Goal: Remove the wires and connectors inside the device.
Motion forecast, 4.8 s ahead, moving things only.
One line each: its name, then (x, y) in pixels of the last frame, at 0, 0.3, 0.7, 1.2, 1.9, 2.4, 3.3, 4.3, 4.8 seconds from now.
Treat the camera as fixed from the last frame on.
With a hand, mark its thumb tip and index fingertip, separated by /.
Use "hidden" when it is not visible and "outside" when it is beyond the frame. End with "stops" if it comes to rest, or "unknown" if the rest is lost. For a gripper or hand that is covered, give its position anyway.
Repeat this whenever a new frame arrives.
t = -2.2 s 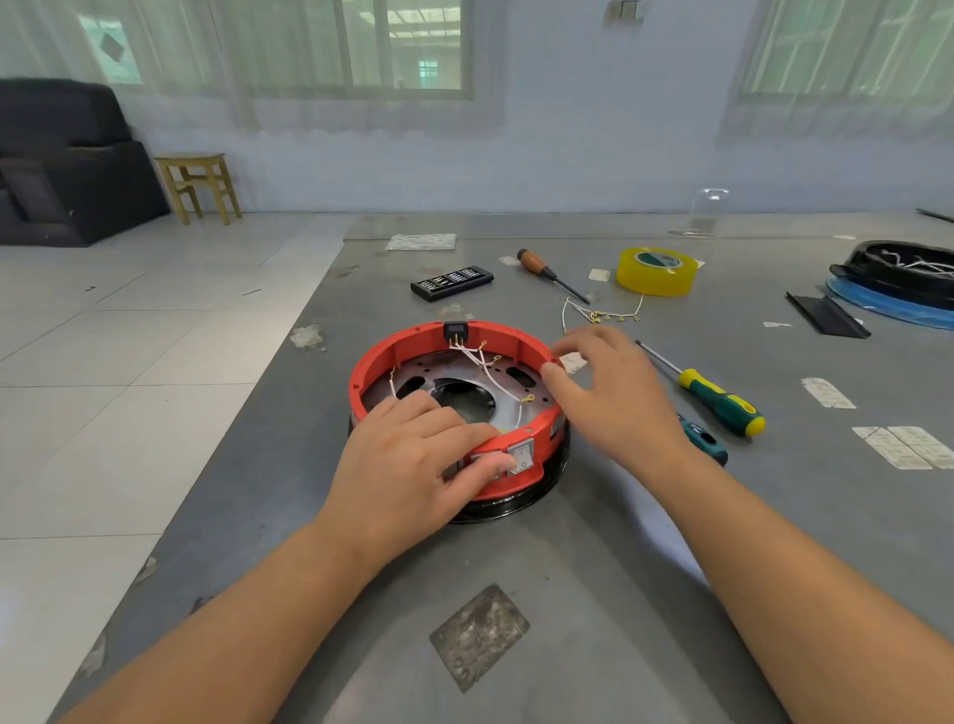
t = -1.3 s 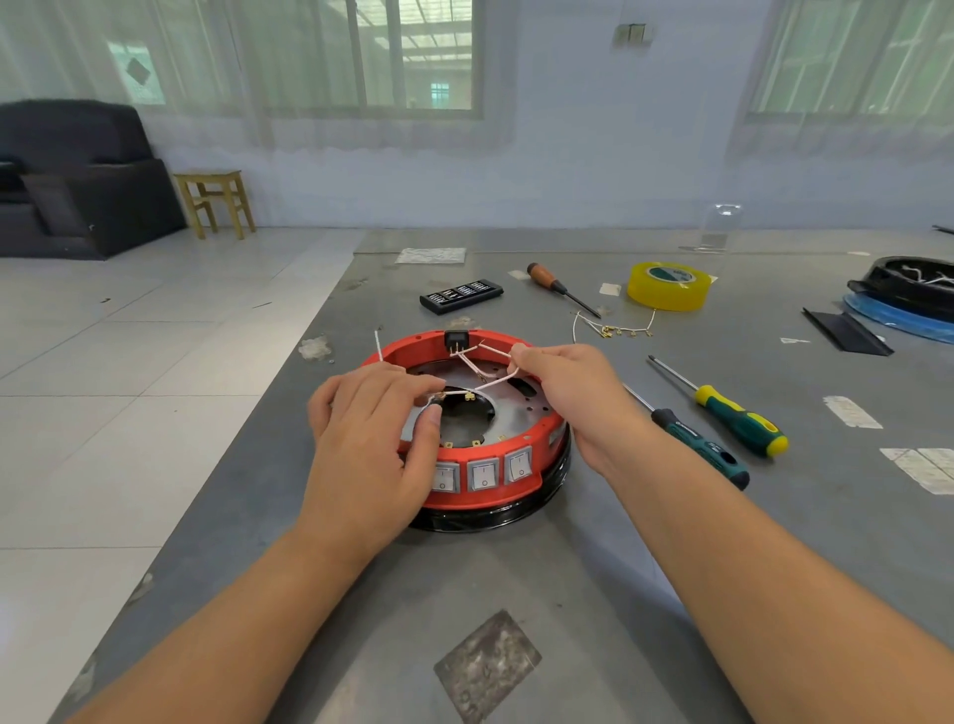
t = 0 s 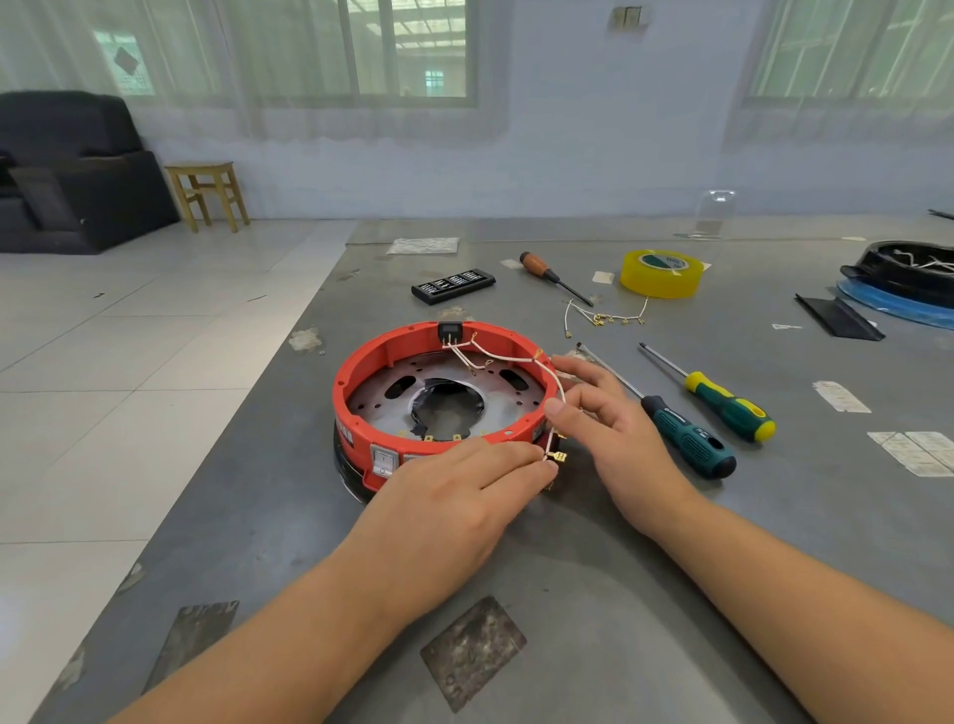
round red and black appliance housing: (446, 412) (441, 409) (435, 409) (432, 427) (447, 408) (453, 407) (458, 385) (469, 299) (445, 289)
white wire harness with brass connectors: (559, 396) (564, 419) (544, 407) (523, 354) (415, 322) (407, 324) (393, 321) (386, 240) (348, 246)
left hand: (507, 482)/(545, 463) (504, 456)/(518, 435) (453, 445)/(454, 424) (445, 335)/(457, 327) (379, 329)/(360, 368) (357, 347)/(373, 365) (378, 351)/(377, 366) (431, 367)/(381, 339) (450, 383)/(438, 361)
right hand: (550, 403)/(546, 428) (554, 401)/(552, 432) (548, 405)/(566, 360) (493, 461)/(488, 400) (552, 345)/(541, 320) (534, 370)/(552, 365) (532, 348)/(554, 336) (521, 357)/(540, 311) (507, 362)/(546, 298)

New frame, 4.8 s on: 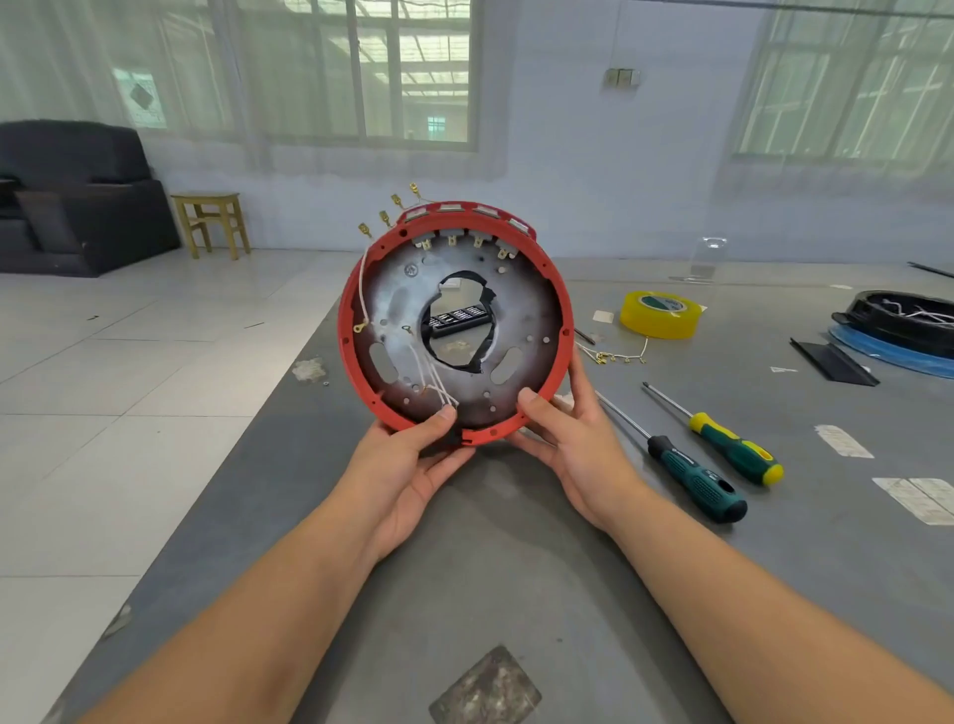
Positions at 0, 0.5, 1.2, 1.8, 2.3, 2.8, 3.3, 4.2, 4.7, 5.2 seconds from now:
round red and black appliance housing: (456, 324) (449, 325) (439, 318) (407, 311) (430, 321) (426, 323) (431, 325) (411, 320) (405, 315) (419, 321)
white wire harness with brass connectors: (362, 279) (369, 266) (367, 255) (334, 256) (363, 258) (351, 261) (352, 264) (324, 267) (312, 269) (334, 264)
teal-handled screwdriver: (672, 460) (672, 460) (655, 454) (570, 398) (542, 437) (562, 435) (555, 444) (541, 457) (542, 447) (548, 444)
left hand: (460, 418)/(446, 395) (447, 411)/(422, 394) (426, 407)/(385, 381) (402, 387)/(361, 380) (409, 395)/(372, 385) (398, 402)/(380, 393) (390, 412)/(371, 406) (381, 421)/(374, 415) stops
right hand: (517, 397)/(555, 336) (513, 387)/(509, 376) (633, 447)/(627, 435) (563, 402)/(549, 385) (532, 430)/(540, 420) (551, 430)/(564, 429) (545, 441)/(553, 436) (531, 454)/(544, 447) (535, 441)/(555, 442) (536, 436)/(551, 435)

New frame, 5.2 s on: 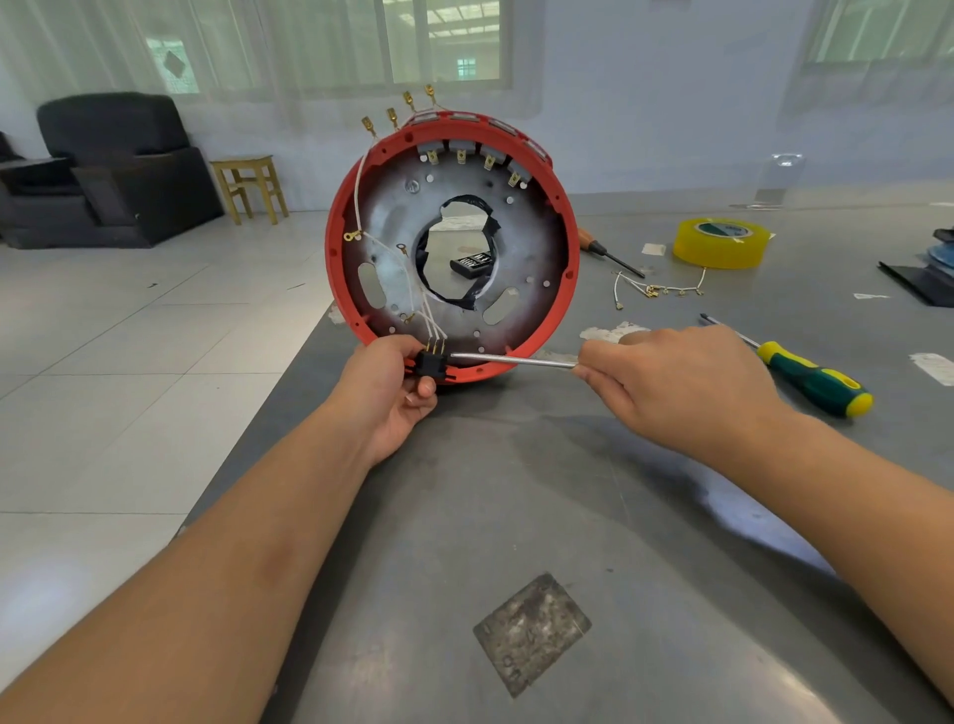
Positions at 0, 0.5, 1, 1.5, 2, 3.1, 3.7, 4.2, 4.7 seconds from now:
round red and black appliance housing: (452, 248) (468, 251) (455, 245) (433, 238) (426, 236) (432, 236) (423, 234) (416, 235) (413, 237)
white wire harness with brass connectors: (358, 187) (378, 186) (359, 188) (327, 192) (316, 196) (327, 190) (315, 191) (307, 190) (305, 191)
teal-handled screwdriver: (596, 367) (602, 365) (596, 373) (586, 378) (583, 371) (585, 376) (578, 385) (571, 398) (593, 372)
right hand: (581, 363)/(598, 364) (590, 361)/(605, 359) (584, 371)/(598, 370) (574, 378)/(594, 380) (572, 365)/(595, 368) (571, 370)/(598, 372) (565, 376)/(592, 380) (558, 383)/(584, 390) (581, 363)/(604, 379)

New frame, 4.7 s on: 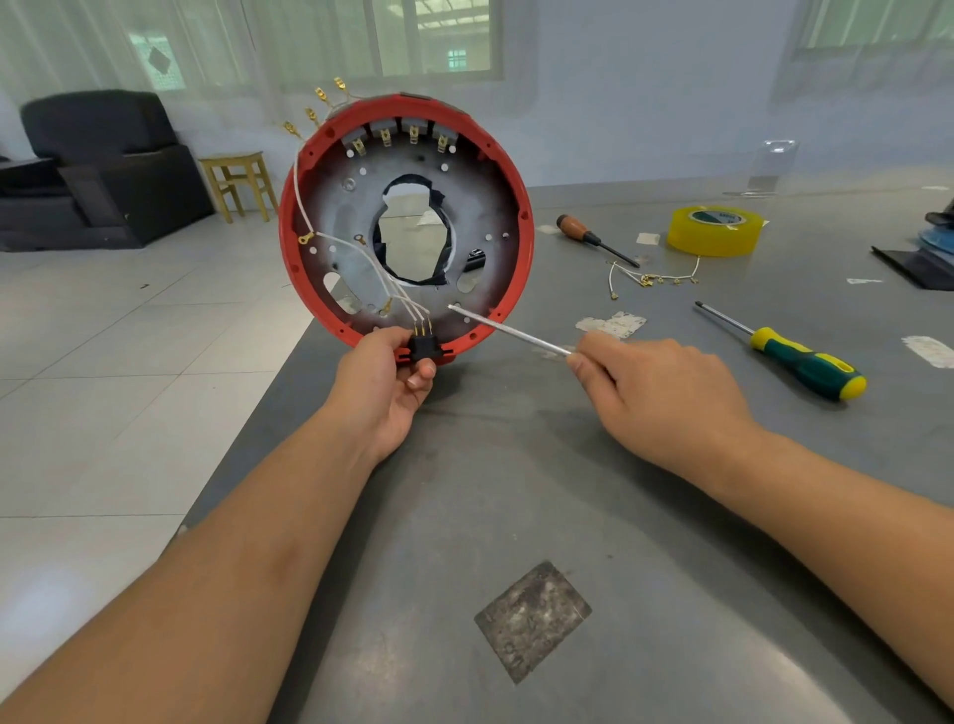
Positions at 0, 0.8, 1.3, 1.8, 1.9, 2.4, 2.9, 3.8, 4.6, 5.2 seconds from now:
round red and black appliance housing: (405, 230) (445, 243) (468, 244) (479, 246) (479, 247) (477, 246) (501, 271) (472, 375) (470, 385) (470, 385)
white wire harness with brass connectors: (295, 185) (367, 177) (404, 172) (411, 168) (408, 166) (417, 165) (530, 188) (515, 258) (526, 245) (468, 286)
teal-handled screwdriver: (589, 361) (713, 357) (718, 371) stops
left hand: (409, 344)/(410, 339) (428, 316)/(417, 324) (435, 304)/(406, 323) (433, 292)/(416, 319) (432, 290)/(416, 319) (424, 285)/(420, 327) (406, 264)/(416, 335) (379, 349)/(377, 362) (419, 230)/(423, 243) (455, 257)/(477, 268)
right hand: (577, 353)/(600, 368) (690, 341)/(695, 347) (601, 321)/(614, 321) (468, 316)/(468, 324) (469, 315)/(466, 322) (491, 311)/(490, 316) (558, 304)/(554, 309) (549, 313)/(542, 324) (560, 294)/(555, 307) (591, 277)/(582, 274)

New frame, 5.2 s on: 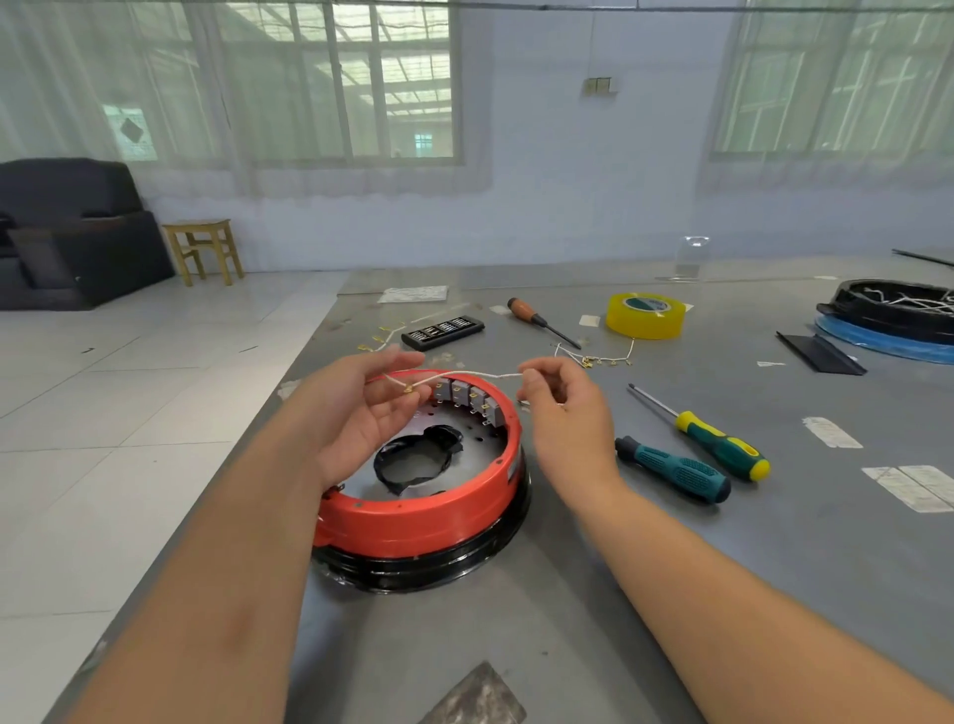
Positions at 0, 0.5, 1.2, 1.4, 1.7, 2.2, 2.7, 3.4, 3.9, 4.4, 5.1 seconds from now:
white wire harness with brass connectors: (416, 381) (444, 370) (470, 380) (471, 401) (481, 415) (483, 389) (490, 390) (493, 382) (467, 381) (459, 360) (515, 342)
left hand: (404, 355)/(425, 364) (447, 347)/(467, 351) (462, 353)/(470, 364) (427, 351)/(427, 351) (409, 374)/(421, 379) (417, 371)/(416, 365) (436, 369)/(438, 380) (435, 384)/(435, 380) (446, 375)/(439, 368) (464, 379)/(460, 370) (451, 361)/(460, 362)
right hand: (529, 372)/(520, 370) (478, 369)/(474, 388) (506, 373)/(501, 379) (509, 390)/(509, 401) (528, 378)/(526, 391) (500, 373)/(502, 384) (497, 391)/(494, 395) (500, 377)/(498, 382) (481, 383)/(481, 385) (489, 379)/(478, 390) (490, 379)/(481, 378)

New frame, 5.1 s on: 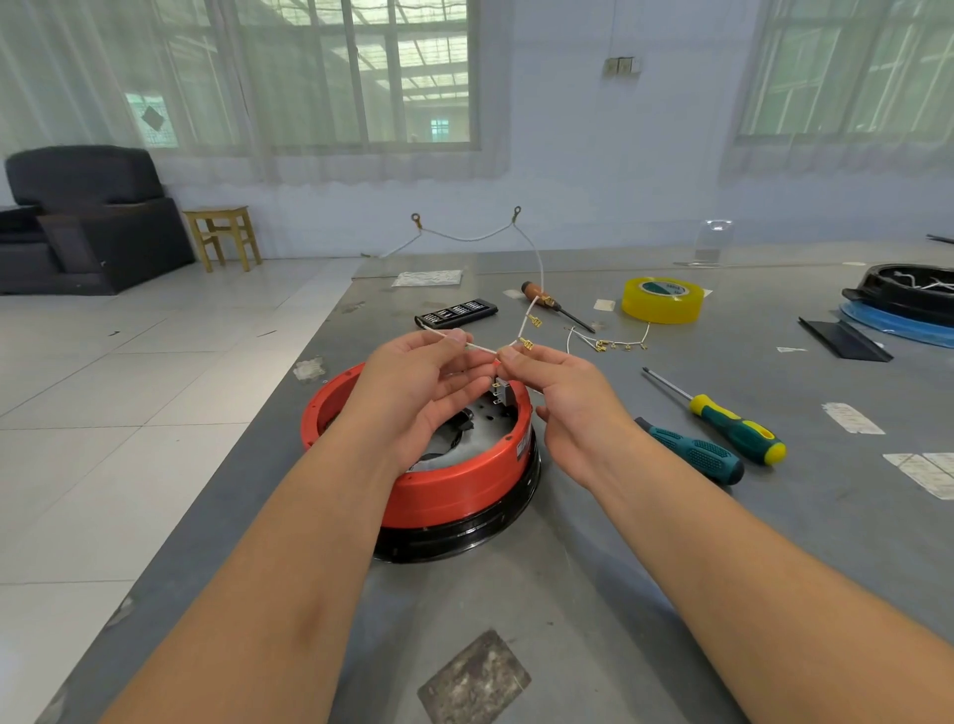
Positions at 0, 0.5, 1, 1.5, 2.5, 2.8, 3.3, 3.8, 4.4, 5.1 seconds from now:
round red and black appliance housing: (423, 455) (423, 455) (423, 455) (423, 455) (423, 455) (423, 455) (423, 455) (423, 455) (423, 455) (424, 420)
white wire harness with brass connectors: (526, 319) (522, 341) (518, 400) (527, 395) (628, 318) (651, 326) (637, 346) (631, 340) (633, 331) (633, 331)
left hand: (462, 339)/(471, 340) (452, 346)/(457, 349) (421, 350)/(439, 351) (483, 401)/(476, 376) (545, 350)/(531, 350) (579, 384)/(560, 390) (552, 380)/(556, 398) (549, 380)/(556, 398) (558, 351)/(552, 361) (352, 389)/(366, 374)
right hand: (501, 357)/(492, 356) (493, 373)/(496, 347) (531, 342)/(520, 351) (551, 336)/(539, 346) (619, 330)/(616, 332) (663, 332)/(661, 334) (639, 348)/(658, 357) (646, 352)/(639, 347) (578, 363)/(569, 348) (519, 373)/(513, 409)

